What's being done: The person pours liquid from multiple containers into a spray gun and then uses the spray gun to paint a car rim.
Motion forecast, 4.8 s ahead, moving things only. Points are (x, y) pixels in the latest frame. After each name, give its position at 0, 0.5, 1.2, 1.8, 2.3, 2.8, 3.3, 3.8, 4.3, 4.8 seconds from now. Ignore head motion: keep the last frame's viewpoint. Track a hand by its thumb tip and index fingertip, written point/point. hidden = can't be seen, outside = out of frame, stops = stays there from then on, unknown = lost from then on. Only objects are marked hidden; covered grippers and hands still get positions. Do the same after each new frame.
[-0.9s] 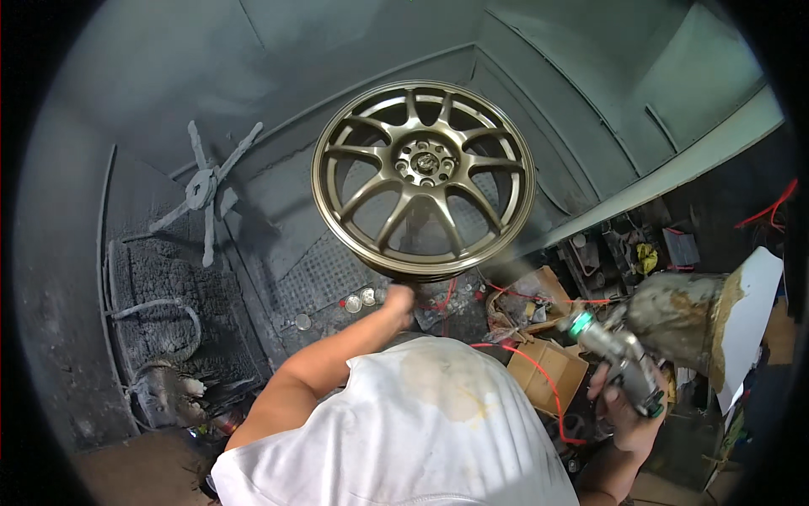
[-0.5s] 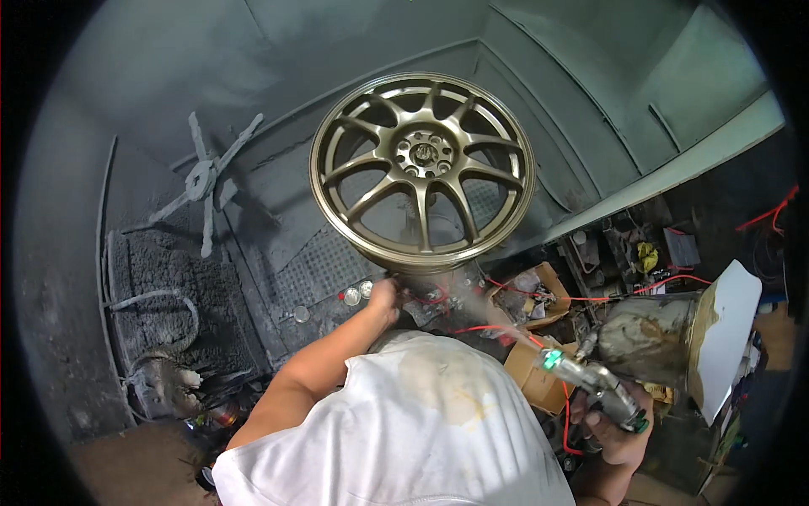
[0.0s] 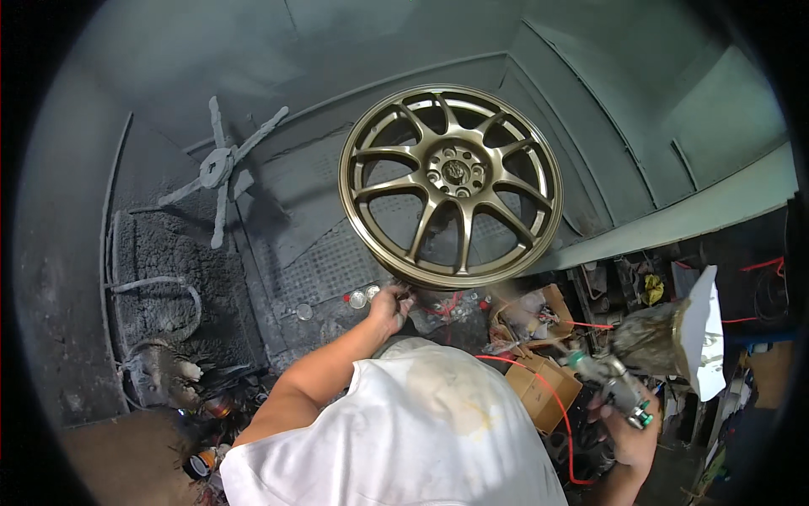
paint spray gun with metal cup and paper filter: (632, 361) (644, 285) (557, 350) (486, 352) (316, 362) (133, 322) (124, 343) (126, 353) stops
glossy bronze multi-spoke car rim: (453, 180) (450, 182) (468, 172) stops
left hand: (401, 289)/(405, 278) (410, 300)/(419, 288) (341, 311)/(338, 311) (380, 465)/(374, 467) (365, 485)/(363, 486) (443, 485)/(449, 480) (472, 389)/(478, 387) (362, 501)/(364, 500) (523, 444)/(523, 439) (513, 385)/(514, 374)
right hand: (604, 405)/(611, 378) (595, 334)/(604, 296) (521, 370)/(526, 362) (485, 385)/(486, 367) (346, 377)/(338, 370) (125, 337)/(134, 335) (119, 359)/(126, 349) (262, 375)/(255, 365) (306, 446)/(305, 439) outside

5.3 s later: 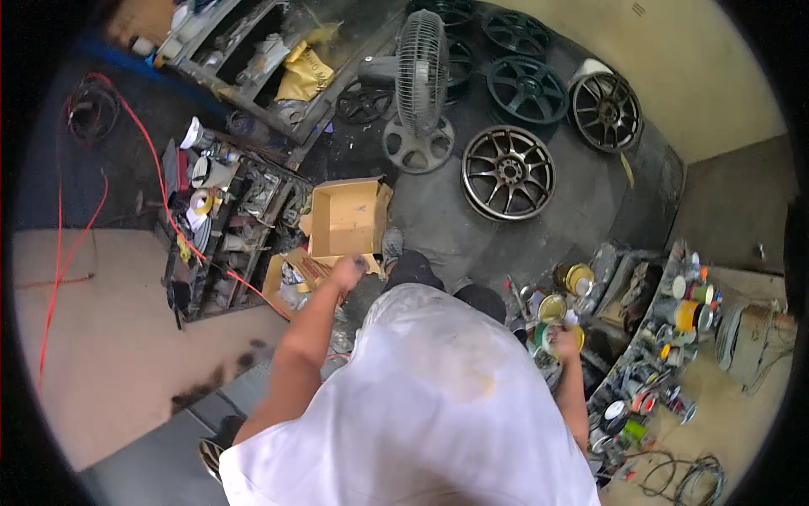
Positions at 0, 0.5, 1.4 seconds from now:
left hand: (366, 268)/(363, 267) (392, 201)/(391, 197) (373, 312)/(372, 302)
right hand: (547, 327)/(550, 324) (432, 398)/(426, 397) (356, 395)/(359, 393)

